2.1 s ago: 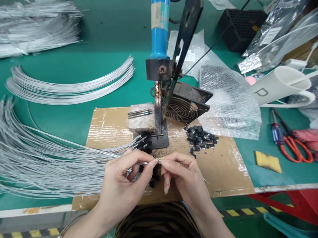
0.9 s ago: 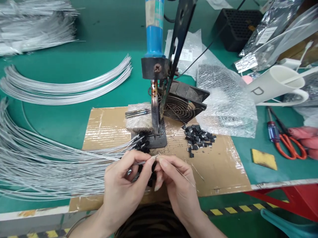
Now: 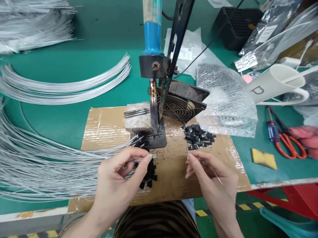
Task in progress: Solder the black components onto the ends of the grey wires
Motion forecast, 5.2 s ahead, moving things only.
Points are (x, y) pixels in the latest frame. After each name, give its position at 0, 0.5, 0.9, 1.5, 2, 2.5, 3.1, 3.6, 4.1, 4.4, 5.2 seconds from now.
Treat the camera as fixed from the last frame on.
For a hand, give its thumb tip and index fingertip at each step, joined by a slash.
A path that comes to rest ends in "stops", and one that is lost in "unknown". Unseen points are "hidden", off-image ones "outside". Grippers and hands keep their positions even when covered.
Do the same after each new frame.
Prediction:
thin silver solder wire: (216, 174) (200, 171) (189, 171) (188, 172) (184, 170) (185, 167) (186, 163) stops
pair of grey wires: (84, 159) (85, 158) (88, 151) (88, 150) (87, 143) (86, 139) (86, 135) stops
small black component: (189, 156) (171, 156) (158, 157) (159, 156) (158, 146) (156, 139) (156, 136) stops
left hand: (147, 158)/(148, 160) (147, 157)/(147, 160) (151, 160)/(153, 165) (151, 158)/(153, 164) (152, 148)/(152, 153) (152, 143)/(151, 146) (150, 139)/(152, 142) stops
right hand: (190, 156)/(189, 155) (173, 152)/(171, 152) (160, 153)/(157, 152) (166, 151)/(157, 151) (175, 155)/(172, 162) (167, 150)/(171, 159) (167, 145)/(172, 155) (168, 145)/(172, 155) (167, 145)/(171, 154) (167, 144)/(172, 155) (166, 145)/(170, 155)

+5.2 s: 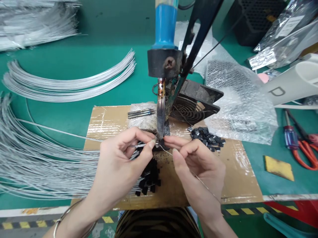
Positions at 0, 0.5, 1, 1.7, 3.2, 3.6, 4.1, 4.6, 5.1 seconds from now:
thin silver solder wire: (196, 176) (195, 176) (194, 177) (193, 177) (191, 177) (191, 178) (189, 178) (186, 177) (184, 178)
right hand: (173, 151)/(177, 162) (172, 151)/(176, 162) (173, 151)/(176, 163) (171, 152)/(175, 164) (171, 151)/(174, 162) (171, 151)/(174, 162) (170, 153)/(171, 162) (168, 156)/(171, 162) (168, 155)/(170, 161)

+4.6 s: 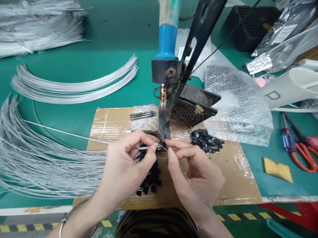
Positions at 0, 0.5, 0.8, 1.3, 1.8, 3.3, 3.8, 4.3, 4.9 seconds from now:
thin silver solder wire: (186, 176) (184, 177) (184, 177) (181, 178) (180, 178) (182, 179) (243, 158) (241, 159) (235, 158)
pair of grey wires: (90, 139) (91, 140) (91, 140) (91, 140) (90, 140) (89, 142) (79, 154) (61, 173) hidden
small black component: (163, 145) (163, 145) (163, 145) (163, 145) (163, 146) (162, 148) (154, 152) (142, 157) hidden
left hand: (157, 145)/(159, 150) (156, 147)/(158, 150) (156, 146)/(159, 150) (155, 147)/(159, 152) (155, 146)/(158, 152) (153, 148)/(156, 152) (143, 154)/(145, 160) (131, 166)/(135, 164) (112, 98)/(109, 96)
right hand: (169, 156)/(171, 162) (169, 155)/(170, 161) (168, 156)/(170, 161) (169, 154)/(169, 160) (169, 155)/(168, 159) (168, 157)/(168, 163) (268, 154)/(227, 141) (259, 152)/(224, 145) (250, 150)/(221, 147)

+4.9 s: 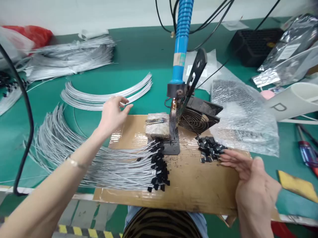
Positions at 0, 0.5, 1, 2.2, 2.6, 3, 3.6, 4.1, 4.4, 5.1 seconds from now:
thin silver solder wire: (243, 165) (240, 163) (256, 182) (196, 190) (196, 187) (197, 178) (195, 178) (198, 175) (198, 175) (195, 175)
pair of grey wires: hidden (110, 99) (86, 118) (113, 161) (118, 161) (117, 156) (118, 152) (117, 152) (117, 148) (117, 149)
left hand: (131, 106)/(129, 105) (128, 94)/(127, 96) (111, 117)/(106, 119) unknown
right hand: (257, 157)/(229, 154) (249, 155)/(227, 155) (244, 158)/(226, 159) (171, 169)/(173, 183) (176, 163)/(171, 174) (179, 161)/(170, 160) (173, 164)/(169, 164) (174, 164)/(172, 170) (175, 162)/(171, 167) (176, 161)/(170, 165)

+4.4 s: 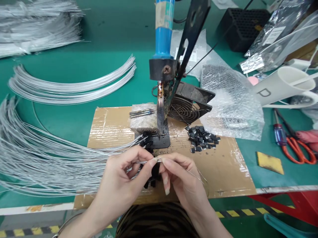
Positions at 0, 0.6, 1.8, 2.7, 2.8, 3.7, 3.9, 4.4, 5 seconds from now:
thin silver solder wire: (189, 171) (186, 171) (187, 170) (189, 169) (190, 170) (188, 174) (187, 174) (185, 175) (219, 180)
left hand: (153, 161)/(152, 169) (152, 160)/(153, 166) (153, 160)/(154, 166) (155, 161)/(155, 169) (155, 160)/(155, 167) (155, 162)/(155, 166) (155, 162)/(155, 166) (154, 162)/(154, 166) (151, 157)/(152, 158)
right hand: (164, 159)/(160, 165) (165, 158)/(159, 163) (164, 161)/(161, 163) (167, 162)/(163, 165) (167, 161)/(164, 164) (167, 161)/(163, 163) (167, 161)/(162, 163) (165, 160)/(163, 165) (200, 151)/(201, 155)

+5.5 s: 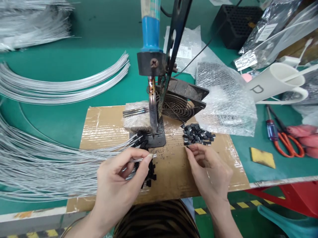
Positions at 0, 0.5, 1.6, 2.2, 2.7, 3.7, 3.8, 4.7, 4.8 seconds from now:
thin silver solder wire: (207, 172) (195, 170) (186, 169) (182, 173) (184, 168) (181, 167) (181, 167) (177, 172) (177, 172)
pair of grey wires: (83, 159) (85, 158) (85, 151) (86, 142) (85, 140) stops
small black component: (187, 148) (166, 157) (157, 152) (156, 139) (155, 135) stops
left hand: (146, 158)/(147, 161) (150, 160)/(151, 164) (151, 155)/(152, 162) (152, 144)/(151, 148) (151, 140)/(151, 143) stops
right hand: (190, 149)/(189, 147) (167, 153)/(167, 153) (180, 155)/(169, 140) (166, 155)/(170, 161) (166, 151)/(170, 158) (164, 151)/(168, 158) (163, 152)/(167, 158) (162, 154)/(164, 158) (162, 153)/(164, 158)

